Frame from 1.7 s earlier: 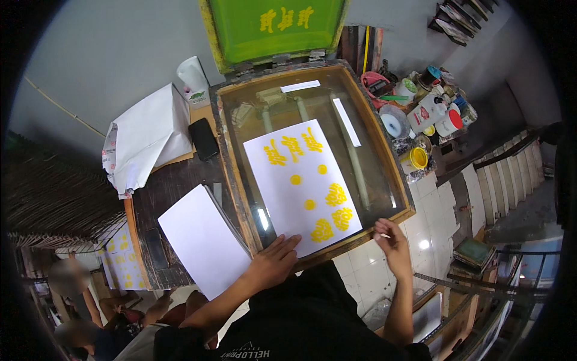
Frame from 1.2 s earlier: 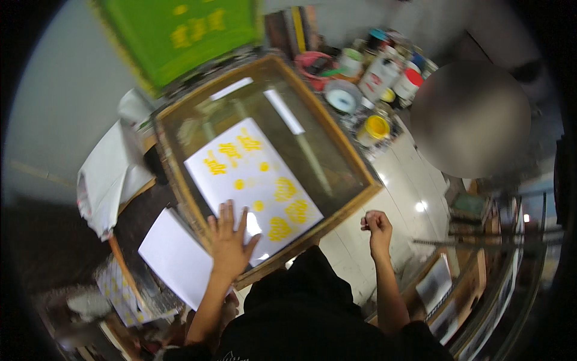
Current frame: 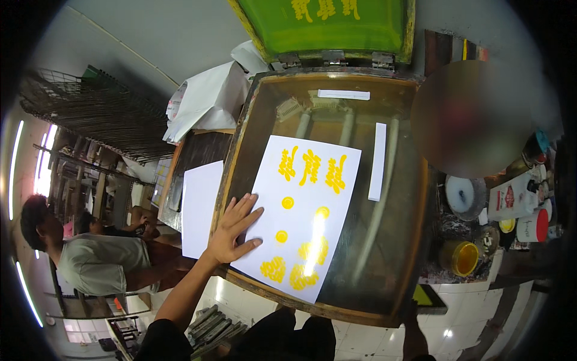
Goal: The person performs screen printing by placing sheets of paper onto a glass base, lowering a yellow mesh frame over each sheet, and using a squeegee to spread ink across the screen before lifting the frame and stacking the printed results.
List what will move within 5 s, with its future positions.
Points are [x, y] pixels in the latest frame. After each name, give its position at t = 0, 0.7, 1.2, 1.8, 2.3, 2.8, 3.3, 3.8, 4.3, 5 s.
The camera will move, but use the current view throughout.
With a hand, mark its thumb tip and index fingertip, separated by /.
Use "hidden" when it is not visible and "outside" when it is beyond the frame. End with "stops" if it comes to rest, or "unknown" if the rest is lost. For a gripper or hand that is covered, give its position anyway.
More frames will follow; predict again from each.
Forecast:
green mesh screen with gray metal frame: [427, 299] outside hidden outside [385, 267] [359, 244] [357, 234] [354, 233] [354, 219] [357, 204]
white paper sheet with yellow print: [301, 218] [297, 188] [356, 238] stops
left hand: [258, 242]/[259, 210] [264, 214]/[260, 186] unknown
right hand: [399, 309]/[402, 306] outside unknown

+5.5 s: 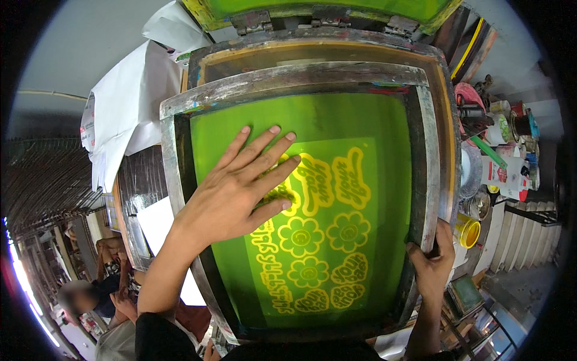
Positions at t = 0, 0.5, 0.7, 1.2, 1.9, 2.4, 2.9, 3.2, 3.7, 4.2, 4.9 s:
green mesh screen with gray metal frame: [305, 208] [305, 207] [305, 207] [306, 206] [305, 207] [306, 206] [307, 211] [309, 224] [313, 245] [311, 247] [313, 242]
right hand: [414, 248]/[426, 219] [415, 250]/[427, 224] [415, 251]/[427, 224] [415, 253]/[428, 224] [415, 252]/[427, 223] [415, 252]/[427, 224] [413, 249]/[426, 221] [407, 252]/[434, 219] [330, 342]/[337, 317] [357, 322]/[383, 302] [402, 301]/[421, 281]

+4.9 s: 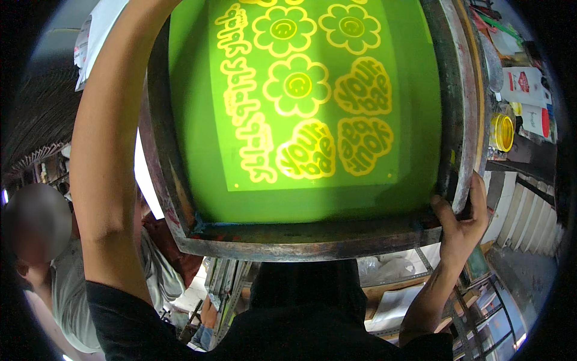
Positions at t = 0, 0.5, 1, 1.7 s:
right hand: [439, 203]/[462, 170] [440, 200]/[472, 164] [325, 246]/[324, 199] [326, 236]/[323, 198]

